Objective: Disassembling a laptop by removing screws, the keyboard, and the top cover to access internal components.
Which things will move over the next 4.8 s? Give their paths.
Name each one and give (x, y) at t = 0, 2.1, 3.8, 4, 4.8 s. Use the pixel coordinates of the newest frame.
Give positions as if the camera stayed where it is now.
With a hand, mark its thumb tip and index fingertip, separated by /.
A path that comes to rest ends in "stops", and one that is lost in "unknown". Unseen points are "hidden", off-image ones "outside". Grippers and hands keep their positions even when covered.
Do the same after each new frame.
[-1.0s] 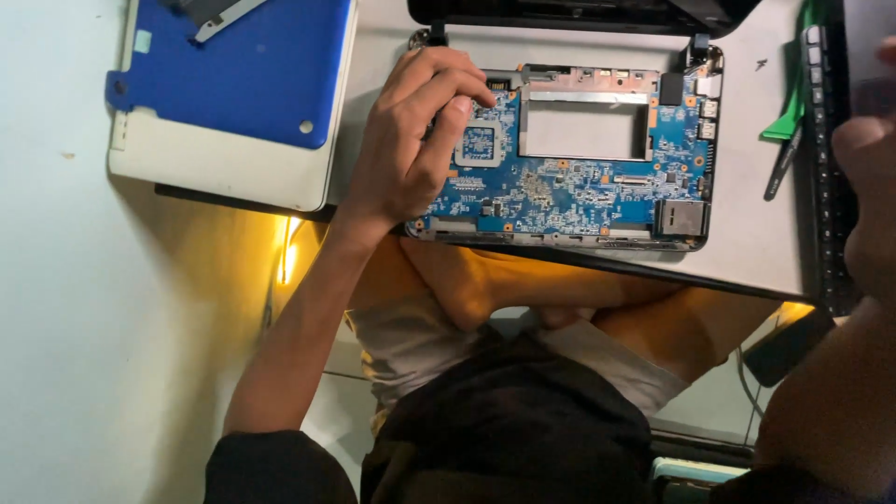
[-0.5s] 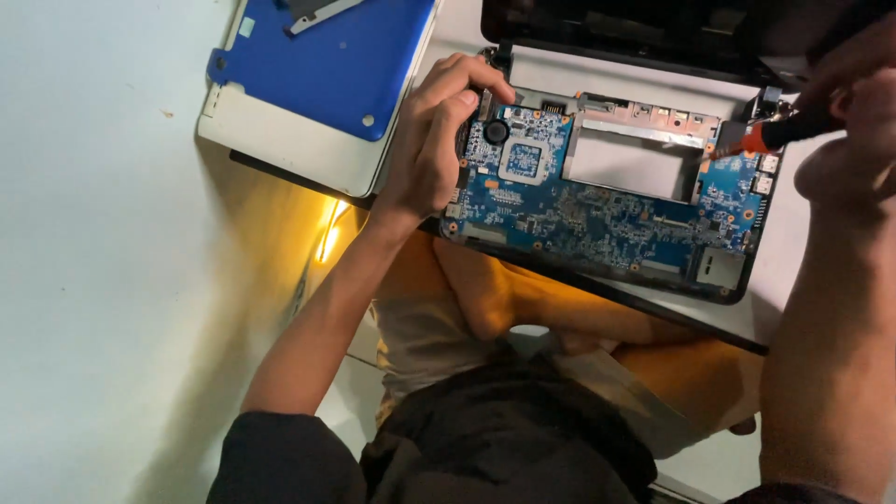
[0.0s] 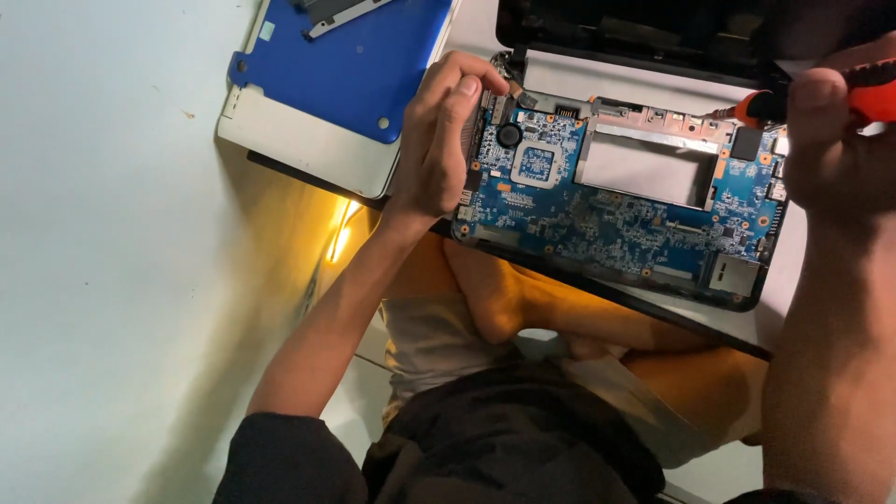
orange and black screwdriver: (819, 102) (743, 86) hidden hidden (827, 73)
left hand: (468, 92)/(502, 96) (523, 288)/(545, 231) (652, 265)/(656, 216) (652, 265)/(665, 215) (629, 242)/(626, 186)
right hand: (820, 75)/(818, 94) (772, 70)/(782, 126) unknown

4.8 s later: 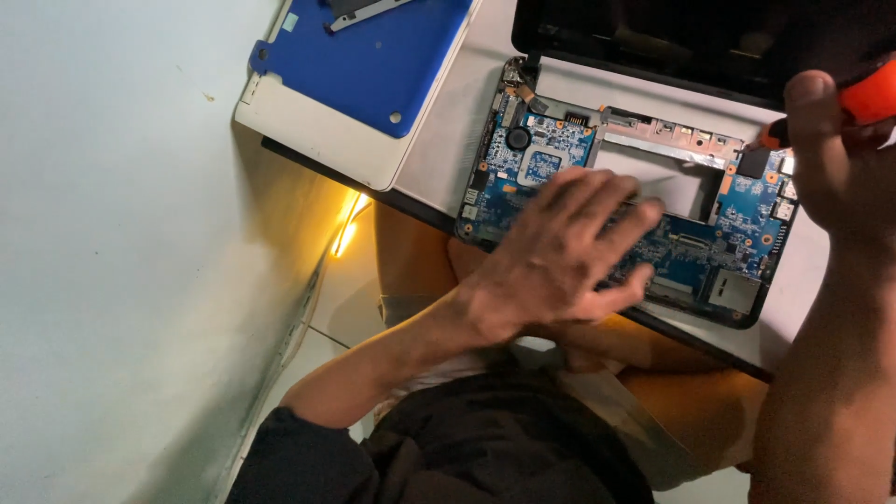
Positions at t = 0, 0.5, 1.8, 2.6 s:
orange and black screwdriver: (843, 106) (820, 141) (813, 148) (827, 114)
left hand: (644, 252)/(647, 197) (552, 178)/(516, 106) (535, 262)/(507, 161) (555, 213)/(521, 114)
right hand: (810, 82)/(823, 124) (776, 118)/(799, 134) (764, 117)/(798, 140) (780, 75)/(814, 142)

